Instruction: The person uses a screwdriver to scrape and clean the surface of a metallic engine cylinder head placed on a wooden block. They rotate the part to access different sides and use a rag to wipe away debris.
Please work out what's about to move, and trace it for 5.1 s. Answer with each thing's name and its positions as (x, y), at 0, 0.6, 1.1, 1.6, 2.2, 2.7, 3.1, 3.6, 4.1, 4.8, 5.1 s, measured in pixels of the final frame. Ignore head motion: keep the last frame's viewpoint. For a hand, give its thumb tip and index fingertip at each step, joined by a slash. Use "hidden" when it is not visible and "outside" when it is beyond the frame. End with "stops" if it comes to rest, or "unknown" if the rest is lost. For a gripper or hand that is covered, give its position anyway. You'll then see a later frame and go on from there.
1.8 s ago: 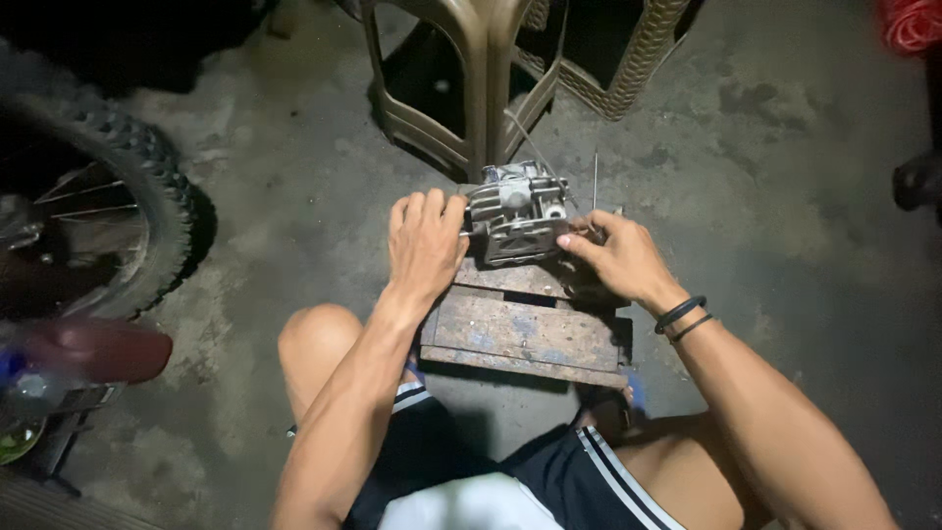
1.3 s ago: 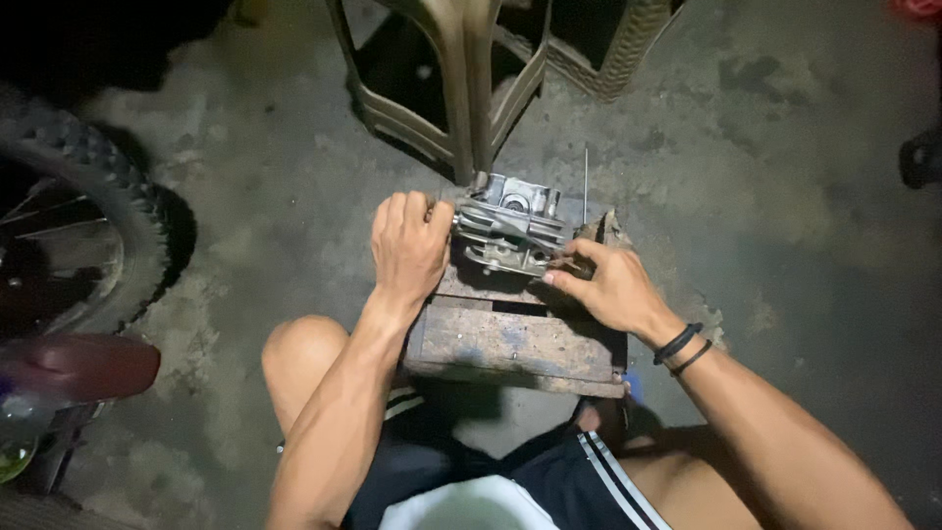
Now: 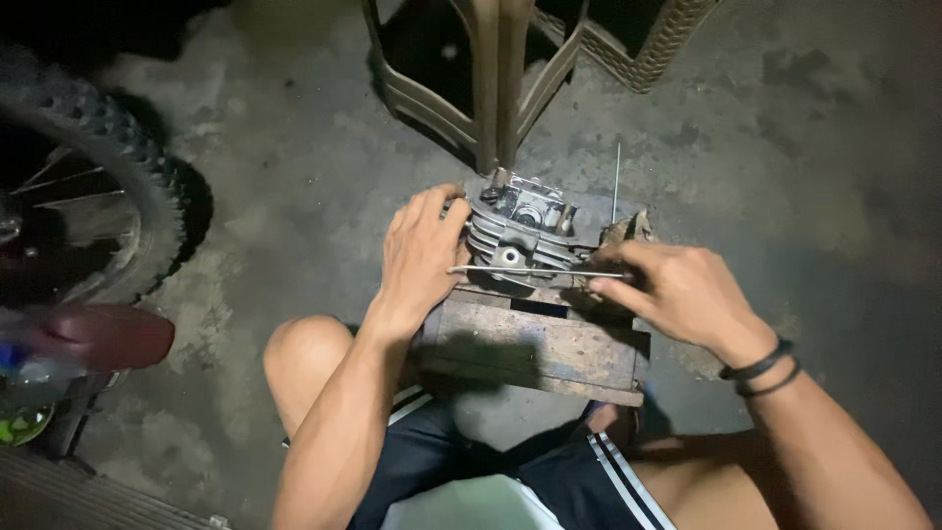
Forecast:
metal engine cylinder head: (518, 233) (516, 240) (520, 244) (519, 243) (514, 247) (517, 245) (529, 248) (554, 279) (564, 299) (539, 265) (552, 263)
long yellow-handled screwdriver: (574, 272) (714, 252) (730, 270) (643, 240) (551, 222) (571, 207) (621, 236) (657, 196) (656, 206) (634, 203) (688, 202)
left hand: (458, 240)/(461, 222) (451, 252)/(450, 199) (453, 246)/(471, 202) (459, 258)/(466, 210) (454, 268)/(463, 216) (456, 264)/(466, 219) (459, 267)/(471, 238) (506, 319)/(484, 265) (500, 271)/(487, 277) (485, 244)/(480, 232) (510, 317)/(490, 262)
right hand: (597, 283)/(606, 268) (745, 281)/(751, 268) (758, 301)/(764, 287) (648, 280)/(652, 277) (555, 291)/(570, 225) (555, 263)/(568, 219) (589, 259)/(595, 218) (634, 257)/(620, 227) (621, 267)/(608, 253) (604, 275)/(608, 247) (663, 264)/(625, 247)

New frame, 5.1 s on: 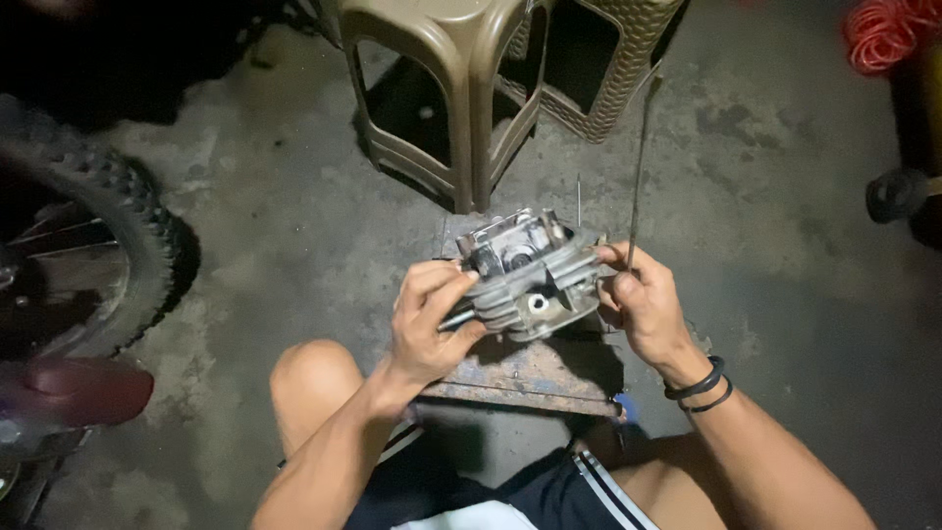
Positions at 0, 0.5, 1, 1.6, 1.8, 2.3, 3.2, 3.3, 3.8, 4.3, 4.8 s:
metal engine cylinder head: (527, 277) (529, 288) (525, 292) (522, 289) (536, 293) (532, 299) (513, 317) (514, 318) (513, 326) (510, 335) (501, 295)
long yellow-handled screwdriver: (634, 221) (620, 233) (607, 257) (631, 257) (644, 266) (607, 270) (575, 278) (574, 281) (574, 285) (567, 295) (565, 275)
left hand: (494, 324)/(474, 277) (489, 339)/(482, 293) (493, 346)/(492, 313) (480, 354)/(457, 234) (494, 363)/(471, 243) (519, 402)/(472, 231) (500, 408)/(457, 260) (500, 408)/(458, 261) (498, 420)/(447, 273) (497, 429)/(432, 299) (498, 385)/(452, 231)
right hand: (620, 272)/(589, 264) (591, 296)/(593, 279) (575, 304)/(572, 249) (563, 328)/(581, 261) (582, 328)/(602, 266) (548, 348)/(587, 286) (529, 364)/(566, 300) (530, 364)/(568, 298) (539, 367)/(575, 315) (533, 374)/(568, 321) (517, 345)/(554, 294)

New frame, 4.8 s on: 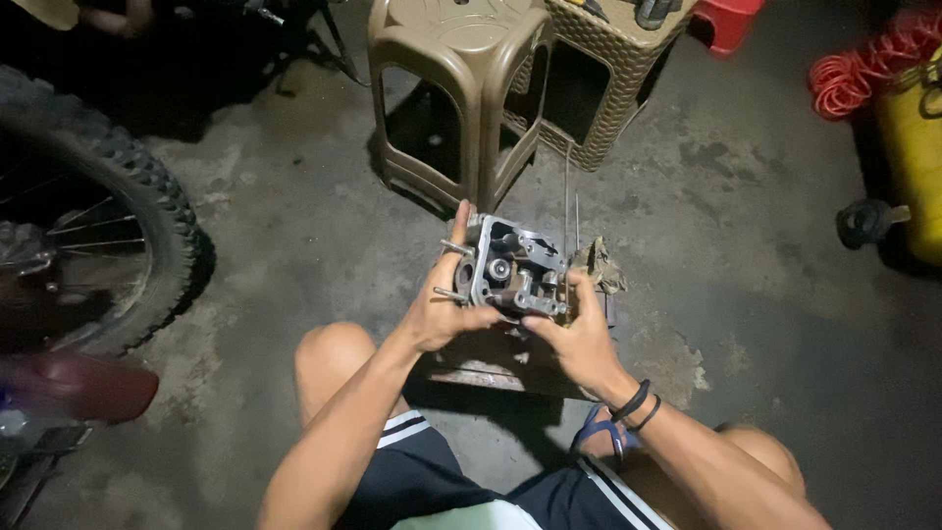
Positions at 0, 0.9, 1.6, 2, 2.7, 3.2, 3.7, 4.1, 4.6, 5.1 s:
metal engine cylinder head: (512, 269) (593, 215) (554, 178) (521, 178) (478, 196) (478, 199) (506, 190) (503, 165) (467, 174) (438, 168)
long yellow-handled screwdriver: (567, 258) (638, 122) (606, 146) (577, 162) (555, 156) (546, 169) (598, 168) (589, 160) (555, 172) (560, 155)
left hand: (512, 335)/(472, 209) (557, 331)/(505, 223) (575, 259)/(487, 165) (535, 237)/(442, 136) (442, 213)/(450, 125) (450, 182)/(457, 155) (454, 174)/(469, 176) (464, 173)/(450, 142) (420, 176)/(452, 168) (376, 173)/(439, 142)
right hand: (524, 319)/(556, 278) (605, 258)/(563, 273) (608, 198)/(542, 224) (577, 214)/(530, 231) (561, 196)/(538, 181) (541, 210)/(539, 190) (547, 209)/(571, 197) (525, 201)/(567, 181) (521, 222)/(539, 190) (548, 196)/(542, 177)

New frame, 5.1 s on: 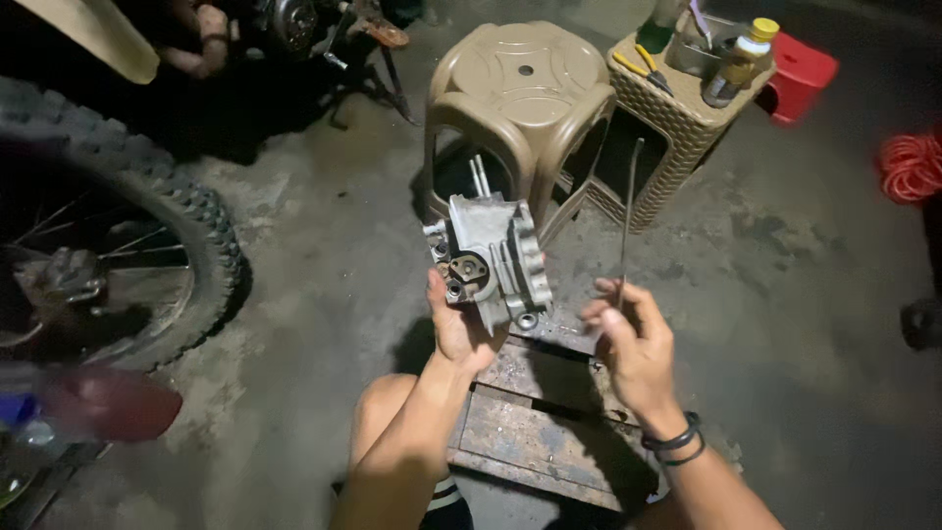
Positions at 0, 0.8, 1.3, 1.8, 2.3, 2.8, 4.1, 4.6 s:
metal engine cylinder head: (490, 262) (413, 227) (383, 226) (390, 226) (412, 229) (422, 238) (417, 282) (482, 290)
long yellow-handled screwdriver: (623, 265) (581, 303) (542, 324) (529, 321) (540, 315) (542, 322) (617, 291) (573, 318)
left hand: (427, 264)/(494, 232) (357, 258)/(407, 218) (335, 258)/(412, 219) (343, 262)/(400, 231) (364, 267)/(407, 230) (373, 277)/(415, 240) (342, 301)/(455, 240) (416, 301)/(460, 259)
right hand: (606, 308)/(600, 283) (607, 328)/(604, 307) (579, 349)/(569, 330) (563, 354)/(548, 324) (574, 350)/(561, 318) (571, 355)/(557, 324) (646, 319)/(641, 299) (591, 332)/(581, 319)

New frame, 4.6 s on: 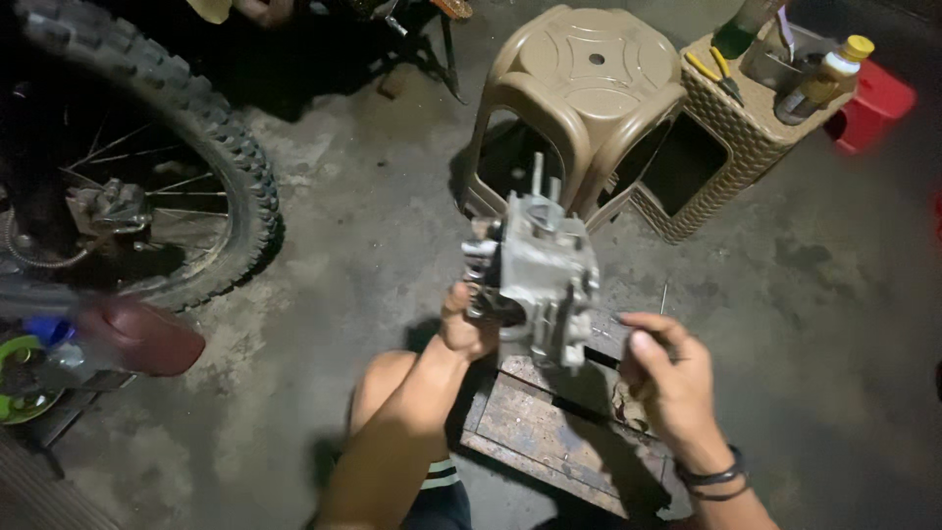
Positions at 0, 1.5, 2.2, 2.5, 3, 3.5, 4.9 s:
metal engine cylinder head: (533, 280) (612, 284) (612, 308) (614, 307) (607, 310) (562, 326) (504, 256)
long yellow-handled screwdriver: (618, 321) (684, 334) (712, 300) (710, 300) (701, 323) (659, 401) (702, 383)
left hand: (465, 281)/(514, 245) (547, 277)/(585, 264) (532, 284)/(571, 269) (545, 283)/(578, 272) (566, 296)/(574, 274) (478, 286)/(534, 269) (440, 260)/(485, 221)
right hand: (636, 338)/(626, 323) (656, 355)/(687, 316) (685, 336)/(670, 322) (689, 335)/(675, 320) (684, 333)/(664, 343) (627, 415)/(644, 346) (736, 429)/(750, 407)

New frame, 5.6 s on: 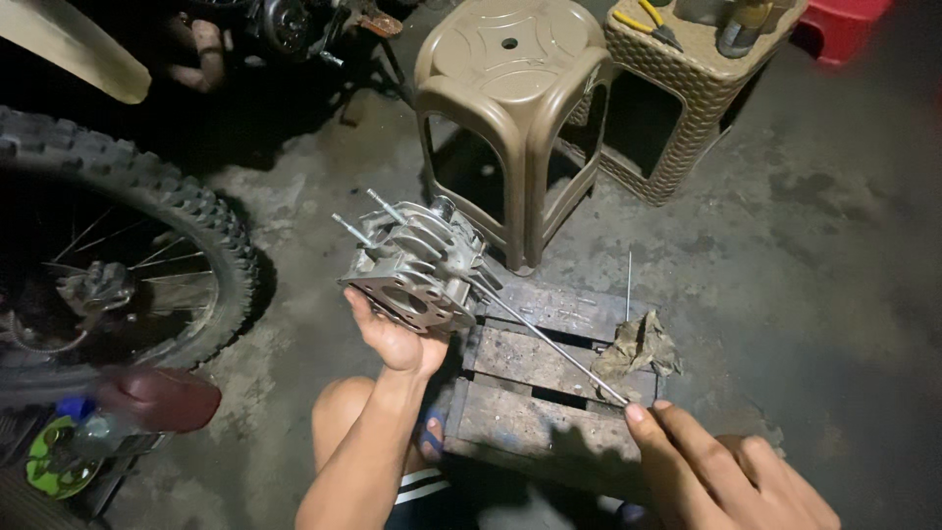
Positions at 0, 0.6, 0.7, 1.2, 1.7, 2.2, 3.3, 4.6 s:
metal engine cylinder head: (419, 265) (430, 273) (435, 275) (464, 307) (470, 302) (467, 274) stops
long yellow-handled screwdriver: (603, 386) (598, 383) (596, 382) (616, 397) (645, 404) (758, 422) (630, 438) (639, 425)
left hand: (350, 292)/(393, 243) (360, 296)/(404, 254) (366, 300)/(408, 256) (391, 319)/(439, 274) (400, 307)/(454, 266) (396, 282)/(459, 255) (399, 275)/(464, 254) (404, 277)/(461, 251)
right hand: (656, 454)/(634, 410) (671, 438)/(635, 402) (665, 409)/(625, 391) (653, 429)/(638, 396) (704, 439)/(690, 424) (820, 495)/(835, 483) (655, 524)/(653, 514) outside/(694, 526)

